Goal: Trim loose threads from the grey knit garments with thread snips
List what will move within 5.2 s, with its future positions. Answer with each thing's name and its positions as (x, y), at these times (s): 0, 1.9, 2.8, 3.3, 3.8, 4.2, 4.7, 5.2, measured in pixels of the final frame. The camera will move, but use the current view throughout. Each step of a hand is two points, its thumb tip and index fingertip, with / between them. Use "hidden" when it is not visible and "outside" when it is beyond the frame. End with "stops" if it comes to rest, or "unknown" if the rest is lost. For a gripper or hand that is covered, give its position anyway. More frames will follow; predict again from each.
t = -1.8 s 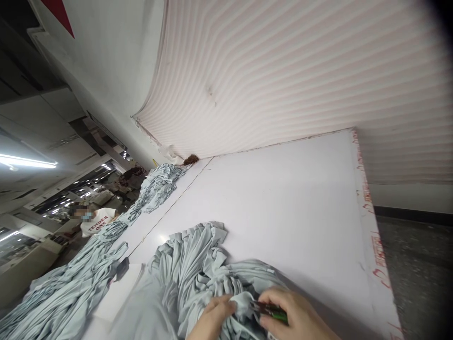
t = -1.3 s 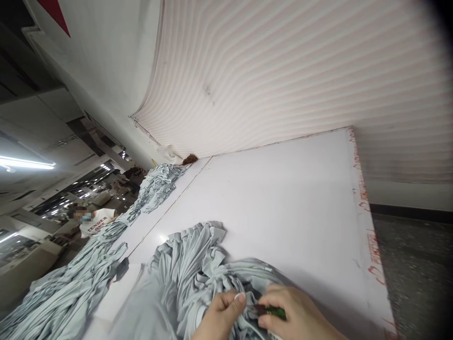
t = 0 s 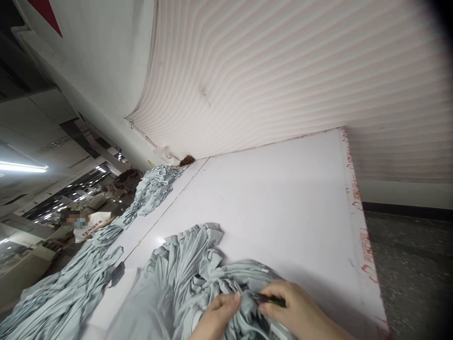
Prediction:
green thread snips: (273, 300) (262, 300) hidden hidden (261, 302) (263, 295) (275, 286) (265, 297)
bunch of grey knit garments: (243, 300) (239, 298) (252, 294) (240, 298) (236, 297) (243, 291) (246, 294) (242, 293)
left hand: (237, 291)/(240, 306) (232, 279)/(230, 278) (243, 298)/(249, 284) (224, 288)/(229, 282) (226, 288)/(229, 288) (251, 307)/(253, 302) (244, 298)/(245, 293) (236, 272)/(239, 283)
right hand: (263, 306)/(261, 312) (254, 299)/(246, 290) unknown

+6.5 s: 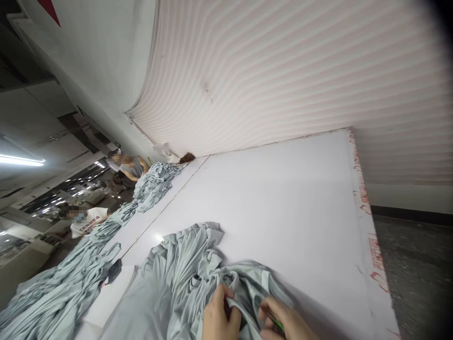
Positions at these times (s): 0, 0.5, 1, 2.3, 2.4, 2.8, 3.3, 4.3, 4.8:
green thread snips: hidden hidden hidden (259, 305) (260, 307) (261, 304) (263, 306) (270, 308) (269, 312)
bunch of grey knit garments: (246, 300) (238, 303) (237, 306) (237, 304) (237, 304) (238, 304) (239, 304) stops
left hand: (232, 308)/(233, 300) (230, 303)/(224, 305) (223, 289)/(221, 309) (230, 289)/(229, 309) (229, 288)/(230, 307) (231, 287)/(231, 307) (232, 285)/(233, 303) (239, 291)/(239, 304) (235, 283)/(234, 303)

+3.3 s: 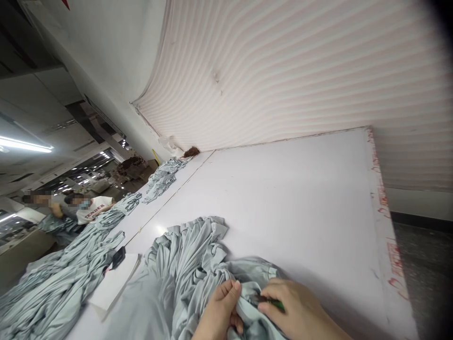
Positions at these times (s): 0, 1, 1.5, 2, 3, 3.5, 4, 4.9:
green thread snips: (273, 302) (281, 305) (279, 309) (274, 299) (272, 278) (272, 290) (269, 294) (269, 292)
left hand: (242, 279)/(241, 297) (249, 286)/(247, 299) (244, 278)/(242, 297) (242, 274)/(246, 291) (234, 270)/(235, 282) (233, 269)/(234, 275) (233, 272)/(233, 288) (235, 269)/(238, 276)
right hand: (262, 301)/(267, 314) (273, 308)/(271, 313) (269, 309)/(264, 308) (259, 296)/(266, 311) (267, 275)/(267, 280) (259, 288)/(254, 289) (259, 296)/(253, 291) (263, 286)/(258, 285)

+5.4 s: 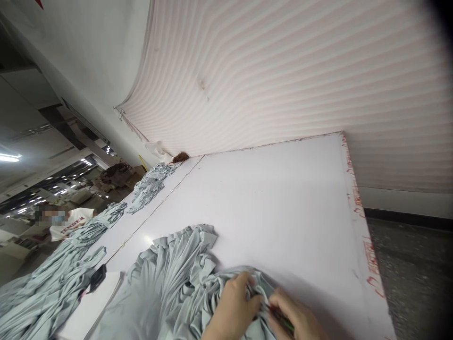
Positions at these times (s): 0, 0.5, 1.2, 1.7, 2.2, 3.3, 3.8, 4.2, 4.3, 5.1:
green thread snips: (281, 318) (260, 318) (248, 294) (245, 310) (243, 306) (276, 297) (250, 307) (252, 311) (253, 303) (254, 277)
bunch of grey knit garments: (253, 310) (234, 304) (229, 307) (226, 308) (224, 308) (234, 310) (227, 309) (229, 309) (229, 308) (234, 298)
left hand: (250, 296)/(254, 283) (220, 311)/(223, 305) (221, 308)/(212, 317) (218, 317)/(211, 319) (214, 316)/(209, 322) (211, 316)/(213, 324) (215, 298)/(220, 288) (214, 298)/(218, 282) (218, 299)/(219, 282) (224, 286)/(228, 296)
right hand: (274, 315)/(273, 317) (250, 329)/(247, 320) (236, 292)/(238, 302) (234, 305)/(230, 308) (232, 306)/(228, 306) (261, 292)/(266, 296) (240, 311)/(238, 319) (244, 312)/(241, 317) (242, 304)/(241, 312) (250, 276)/(247, 280)

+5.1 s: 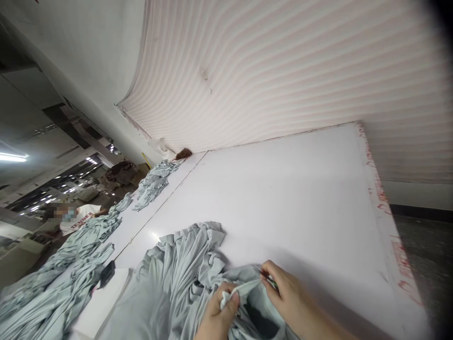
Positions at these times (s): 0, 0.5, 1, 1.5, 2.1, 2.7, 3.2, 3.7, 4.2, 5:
green thread snips: (270, 280) (264, 299) (285, 313) (267, 308) (243, 302) (251, 302) (273, 282) (258, 299) (264, 300) (260, 275)
bunch of grey knit garments: (249, 302) (240, 305) (263, 304) (233, 306) (231, 311) (229, 308) (239, 309) (239, 303) (239, 297) (237, 299)
left hand: (238, 290)/(241, 300) (232, 286)/(236, 286) (264, 293)/(265, 280) (224, 292)/(218, 298) (228, 304)/(221, 302) (220, 298)/(213, 298) (224, 291)/(235, 296) unknown
right hand: (265, 279)/(262, 284) (258, 296)/(254, 299) (282, 305)/(283, 313) unknown

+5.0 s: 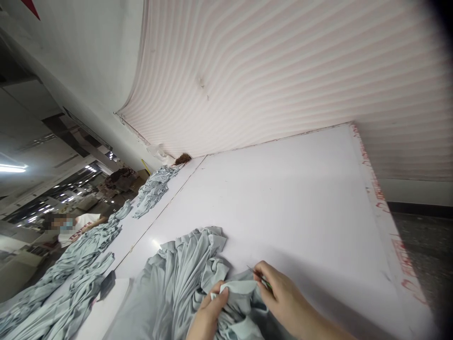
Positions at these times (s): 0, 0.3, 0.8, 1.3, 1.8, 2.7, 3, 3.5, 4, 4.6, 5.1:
green thread snips: (263, 280) (263, 301) (287, 301) (259, 306) (258, 308) (260, 291) (254, 272) (253, 291) (247, 311) (252, 299) (271, 305)
bunch of grey knit garments: (241, 306) (237, 308) (259, 307) (233, 309) (236, 312) (255, 317) (238, 309) (228, 317) (222, 323) (224, 322) hidden
left hand: (226, 284)/(229, 285) (222, 284)/(226, 286) (262, 288)/(261, 275) (226, 293)/(218, 302) (228, 298)/(223, 302) (253, 304)/(251, 303) (227, 303)/(224, 300) (206, 294)/(208, 295) (210, 297)/(216, 295) (209, 299)/(217, 299) unknown
right hand: (261, 281)/(258, 284) (256, 300)/(254, 304) (278, 300)/(279, 304) (250, 314)/(242, 305) (249, 314)/(246, 315) (250, 283)/(248, 298) (251, 282)/(253, 280) (246, 291)/(249, 298) (236, 315)/(227, 308) (242, 308)/(237, 307) (265, 312)/(270, 311)

